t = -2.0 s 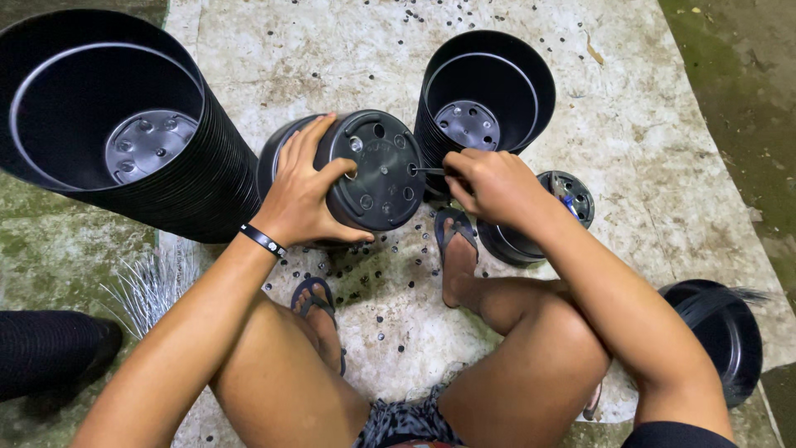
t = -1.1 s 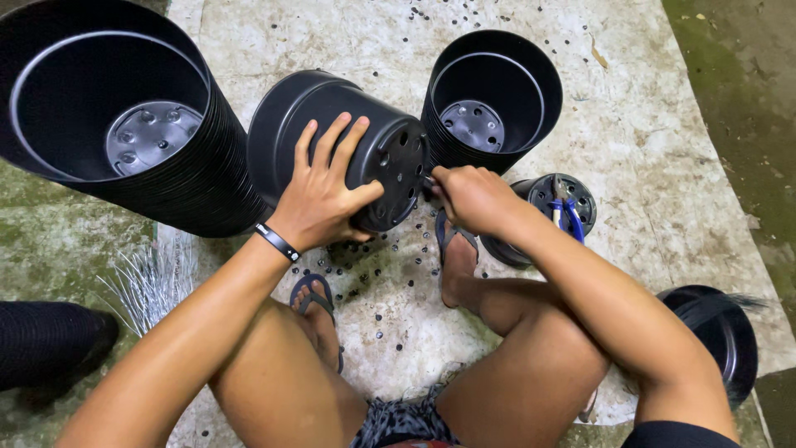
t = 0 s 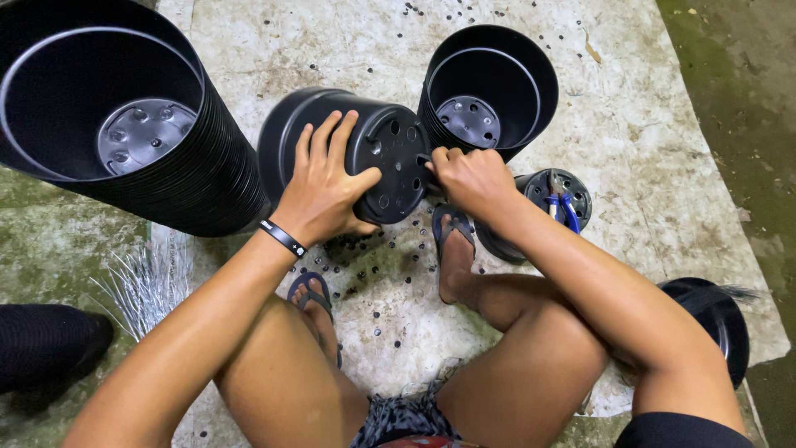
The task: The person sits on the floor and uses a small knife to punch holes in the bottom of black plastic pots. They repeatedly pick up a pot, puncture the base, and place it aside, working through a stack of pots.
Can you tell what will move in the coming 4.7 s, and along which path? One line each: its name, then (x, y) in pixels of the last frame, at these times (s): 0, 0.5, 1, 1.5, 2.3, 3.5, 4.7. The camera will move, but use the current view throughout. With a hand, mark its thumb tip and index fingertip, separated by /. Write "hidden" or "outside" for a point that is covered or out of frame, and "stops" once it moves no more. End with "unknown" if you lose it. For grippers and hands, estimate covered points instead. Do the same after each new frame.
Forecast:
small knife: (430, 163) (434, 154) (428, 189) (412, 191) (409, 178) (410, 167) (409, 182)
black plastic pot: (346, 157) (342, 146) (343, 149) (339, 153) (331, 130) (326, 105) (334, 123)
left hand: (371, 232)/(374, 180) (372, 221)/(362, 169) (373, 216)/(357, 156) (370, 222)/(356, 161) (367, 214)/(365, 167) (372, 169)/(359, 164) (367, 172)/(369, 172)
right hand: (426, 167)/(446, 163) (438, 149)/(439, 179) (438, 200)/(439, 187) (436, 204)/(424, 187) (410, 186)/(424, 186) (415, 170)/(423, 176) (410, 173)/(407, 198)

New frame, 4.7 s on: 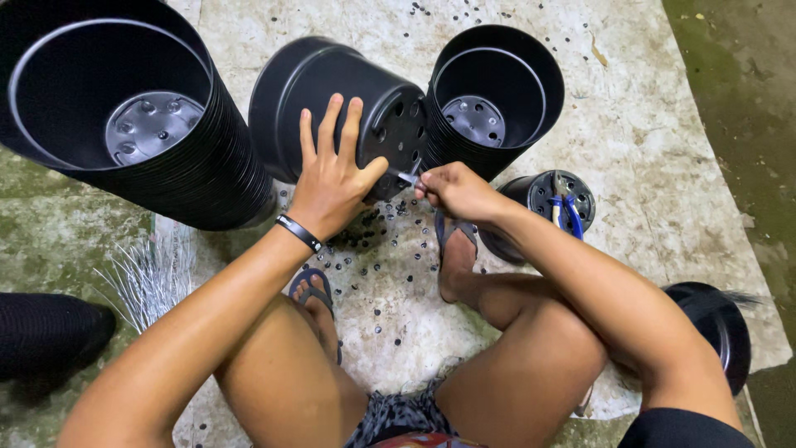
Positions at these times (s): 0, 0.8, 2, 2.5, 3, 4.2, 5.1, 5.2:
small knife: (413, 180) (430, 169) (524, 82) (535, 90) hidden hidden (532, 112) (526, 128)
black plastic pot: (340, 119) (341, 133) (386, 64) (399, 89) (435, 122) (478, 166) (433, 76) (477, 42)
left hand: (371, 169)/(373, 169) (375, 199)/(353, 144) (377, 150)/(312, 94) (377, 161)/(326, 100) (363, 162)/(342, 103) (404, 215)/(391, 151) (375, 117)/(335, 80) (347, 129)/(291, 70)
right hand: (414, 171)/(410, 196) (423, 183)/(430, 167) (482, 82)/(484, 80) (507, 94)/(496, 94) (442, 149)/(434, 143) (432, 156)/(423, 138) (475, 121)/(483, 109) (491, 124)/(501, 107)

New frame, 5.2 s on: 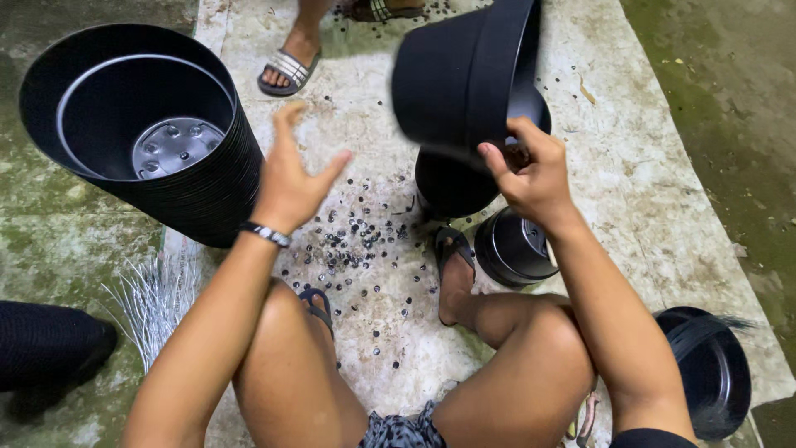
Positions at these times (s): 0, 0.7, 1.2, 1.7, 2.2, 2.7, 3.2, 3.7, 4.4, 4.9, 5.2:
small knife: (517, 154) (489, 159) (479, 161) (464, 173) (449, 185) (432, 198) (435, 193) (441, 171) (412, 184) (405, 185) (414, 191)
black plastic pot: (470, 77) (491, 120) stops
black plastic pot: (131, 106) (134, 107) (95, 76) (399, 95) (424, 92) (386, 182) (385, 187) (376, 191) (370, 195) (362, 198) (355, 191)
left hand: (353, 152)/(304, 100) (209, 155)/(202, 156) (187, 127)/(174, 139) (310, 144)/(317, 149) (339, 182)/(320, 153) (379, 264)/(352, 123) (384, 249)/(361, 133) (378, 249)/(365, 140) (383, 260)/(378, 147) (385, 260)/(381, 152) (381, 254)/(383, 151)
right hand: (485, 150)/(494, 135) (472, 161)/(475, 143) (462, 163)/(464, 146) (456, 165)/(461, 94) (455, 173)/(488, 92) (419, 256)/(430, 145) (420, 260)/(434, 137) (454, 183)/(437, 159) (452, 212)/(416, 177) (439, 206)/(403, 178) (429, 204)/(403, 175)

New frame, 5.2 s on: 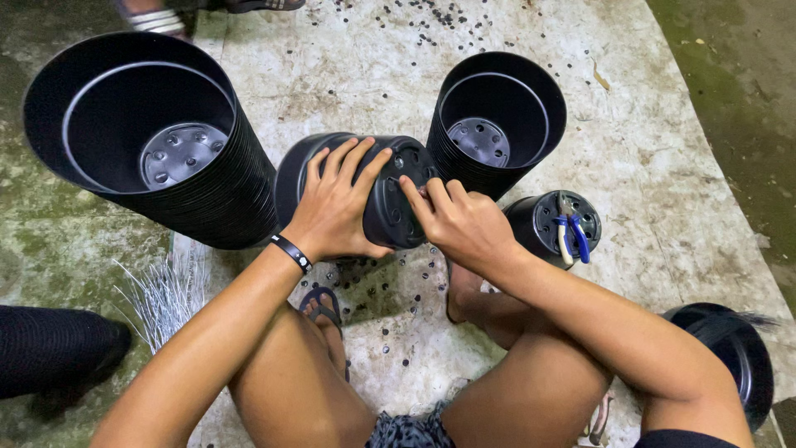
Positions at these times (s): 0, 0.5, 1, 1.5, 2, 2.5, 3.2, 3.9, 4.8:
small knife: (420, 190) (415, 192) (411, 194) (406, 196) (441, 165) (439, 159) (439, 167) (439, 175) (443, 179)
black plastic pot: (358, 193) (335, 156) (347, 147) (351, 148) (372, 187) (366, 187) (354, 166) (357, 184) (349, 172)
left hand: (387, 254)/(388, 149) (365, 236)/(394, 158) (386, 213)/(395, 153) (383, 227)/(392, 154) (380, 246)/(375, 163) (382, 260)/(392, 190) (372, 254)/(396, 197) (375, 260)/(398, 200) (368, 250)/(381, 184)
right hand: (435, 203)/(409, 173) (419, 202)/(401, 177) (426, 212)/(409, 177) (411, 200)/(403, 212) (453, 178)/(451, 165) (457, 181)/(454, 159) (447, 182)/(451, 175) (434, 182)/(442, 180) (444, 172)/(450, 204)

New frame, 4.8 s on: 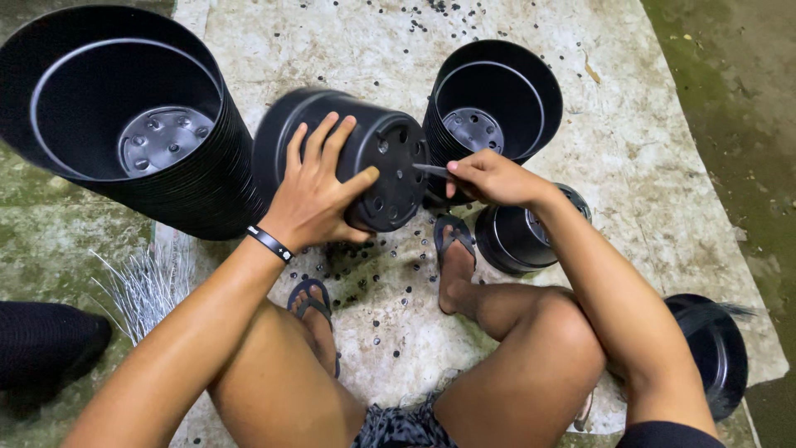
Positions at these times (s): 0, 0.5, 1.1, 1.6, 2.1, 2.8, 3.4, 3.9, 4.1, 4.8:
small knife: (438, 171) (440, 160) (434, 177) (427, 172) (424, 175) (432, 171) (425, 194) (415, 199) (417, 198) (424, 197)
black plastic pot: (342, 162) (353, 175) (346, 171) (343, 169) (344, 169) (339, 148) (346, 163) (351, 165) (353, 167) (355, 155)
left hand: (361, 242)/(375, 174) (372, 241)/(369, 169) (369, 238)/(363, 164) (366, 238)/(366, 167) (370, 238)/(372, 167) (359, 235)/(372, 171) (367, 219)/(351, 152) (371, 227)/(360, 158) (372, 232)/(362, 162) (378, 229)/(378, 170)
right hand: (439, 164)/(444, 196) (451, 169)/(462, 162) (455, 184)/(460, 180) (430, 178)/(448, 174) (435, 178)/(446, 175) (428, 167)/(432, 184) (438, 199)/(444, 189) (434, 210)/(431, 201) (425, 215)/(425, 208) (411, 202)/(422, 193)

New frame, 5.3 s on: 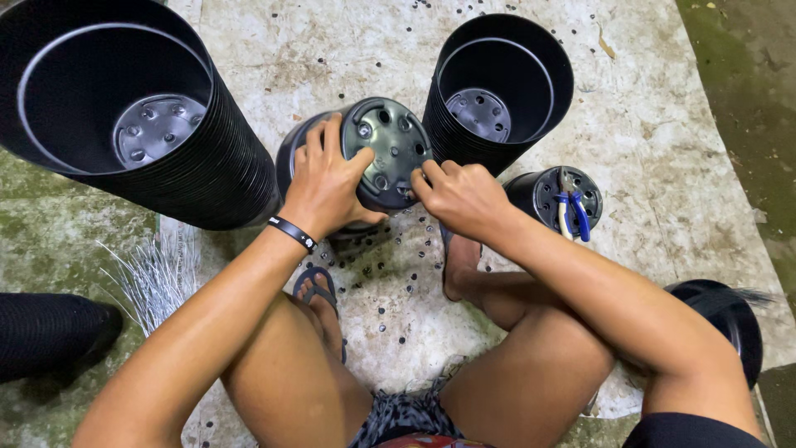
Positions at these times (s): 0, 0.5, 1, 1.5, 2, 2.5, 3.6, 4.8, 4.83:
small knife: (412, 190) (416, 174) (411, 166) (408, 166) (486, 115) (600, 51) (492, 74) (450, 148) (450, 148)
black plastic pot: (359, 159) (350, 116) (344, 98) (350, 91) (366, 98) (446, 45) (508, 81) stops
black plastic pot: (106, 86) (106, 86) (106, 86) (106, 86) (106, 86) (106, 86) (380, 7) (401, 163) (401, 165)
left hand: (378, 220)/(369, 157) (374, 196)/(375, 154) (358, 160)/(363, 150) (367, 180)/(350, 141) (365, 180)/(334, 122) (357, 142)/(302, 69) (289, 118)/(300, 112) (377, 241)/(361, 90) (379, 241)/(362, 92)
right hand: (427, 191)/(423, 172) (414, 172)/(430, 195) (429, 176)/(428, 168) (411, 159)/(410, 183) (458, 103)/(450, 114) (521, 49)/(566, 45) (510, 88)/(448, 69) (428, 234)/(447, 136) (429, 235)/(447, 136)

